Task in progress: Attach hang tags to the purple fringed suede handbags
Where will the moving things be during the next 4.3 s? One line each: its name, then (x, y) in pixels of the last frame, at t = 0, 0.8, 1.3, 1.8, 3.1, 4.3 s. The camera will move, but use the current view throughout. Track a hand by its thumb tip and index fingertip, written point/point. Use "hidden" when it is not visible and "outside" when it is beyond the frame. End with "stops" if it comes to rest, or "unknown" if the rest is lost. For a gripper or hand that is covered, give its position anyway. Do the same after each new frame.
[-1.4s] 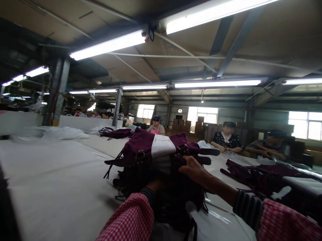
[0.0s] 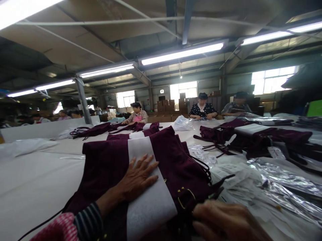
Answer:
bundle of purple fringed handbags: (143, 181) (145, 188) (137, 193) (136, 193) (59, 235) (97, 213)
left hand: (156, 175)/(159, 163) (138, 162)/(143, 154) outside unknown
right hand: (193, 217)/(194, 222) (181, 199)/(171, 181) (171, 218)/(159, 195) (153, 230)/(129, 215) outside outside

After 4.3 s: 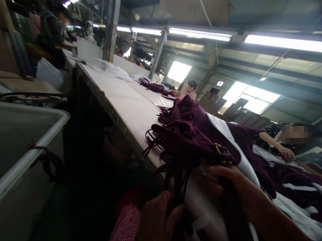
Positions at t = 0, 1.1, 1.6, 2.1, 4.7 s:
bundle of purple fringed handbags: (216, 147) (213, 141) (216, 126) (215, 136) (212, 123)
left hand: (180, 207)/(177, 207) (220, 204)/(215, 185) (170, 192)/(172, 189) (176, 190)/(172, 189) (171, 164)/(174, 168)
right hand: (208, 168)/(213, 173) (208, 168)/(210, 164) (237, 138)/(238, 143) (222, 148)/(223, 149) (223, 125)/(225, 131)

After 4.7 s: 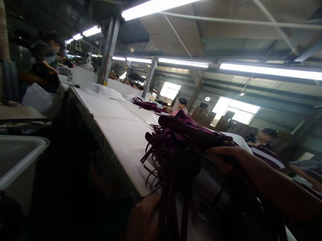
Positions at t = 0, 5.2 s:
bundle of purple fringed handbags: (201, 147) (247, 178)
right hand: (211, 150)/(215, 156) outside

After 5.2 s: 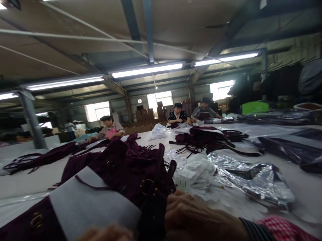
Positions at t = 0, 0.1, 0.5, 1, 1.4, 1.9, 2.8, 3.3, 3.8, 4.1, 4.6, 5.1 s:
bundle of purple fringed handbags: (93, 208) (91, 196) (119, 174) (131, 175) (133, 177) (143, 172) stops
right hand: outside/(178, 239) outside (189, 155)/(189, 157) (206, 165)/(208, 168) (212, 177)/(213, 179) (213, 179)/(215, 182) (219, 177)/(222, 180) (220, 180)/(224, 184) (220, 181)/(224, 185) (220, 181)/(224, 184) (223, 186)/(226, 188) (224, 188)/(227, 189)

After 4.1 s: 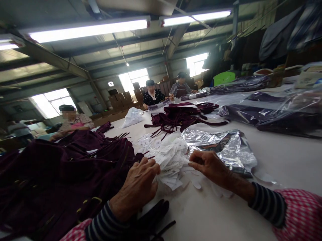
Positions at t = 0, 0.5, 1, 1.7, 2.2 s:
left hand: (154, 182)/(159, 176) (155, 163)/(164, 156) (164, 157)/(163, 154) (167, 149)/(168, 151) unknown
right hand: (189, 163)/(194, 166) (193, 167)/(195, 169) (193, 168)/(196, 170) stops

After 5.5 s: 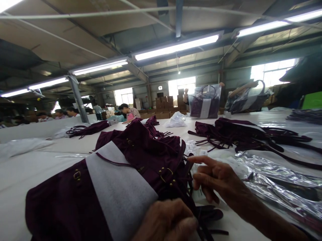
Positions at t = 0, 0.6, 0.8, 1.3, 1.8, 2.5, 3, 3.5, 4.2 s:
bundle of purple fringed handbags: (116, 194) (111, 182) (109, 182) (107, 182) (111, 178) (117, 168) (119, 166) (117, 168) (115, 169)
white hang tag: (196, 231) (214, 205) (211, 202) (206, 208) (199, 189) (200, 180) (201, 181) (196, 176) (194, 174)
left hand: (189, 208)/(189, 213) (165, 174)/(166, 169) (164, 174)/(166, 169) (166, 170)/(166, 172) (180, 156)/(176, 159) (186, 171)/(181, 172) stops
right hand: (192, 171)/(189, 167) (186, 169)/(189, 172) (179, 171)/(182, 173) (175, 176)/(175, 176) (186, 173)/(184, 170) (181, 154)/(181, 155) (191, 165)/(189, 164) (193, 168)/(191, 168) (187, 163)/(191, 165)

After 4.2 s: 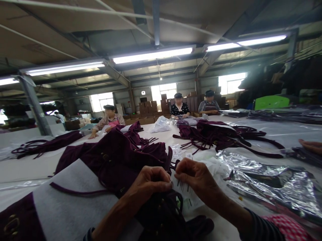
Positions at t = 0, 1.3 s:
bundle of purple fringed handbags: (78, 204) (77, 212)
white hang tag: (182, 187) (175, 192)
left hand: (174, 188)/(170, 188) (169, 176)/(167, 180)

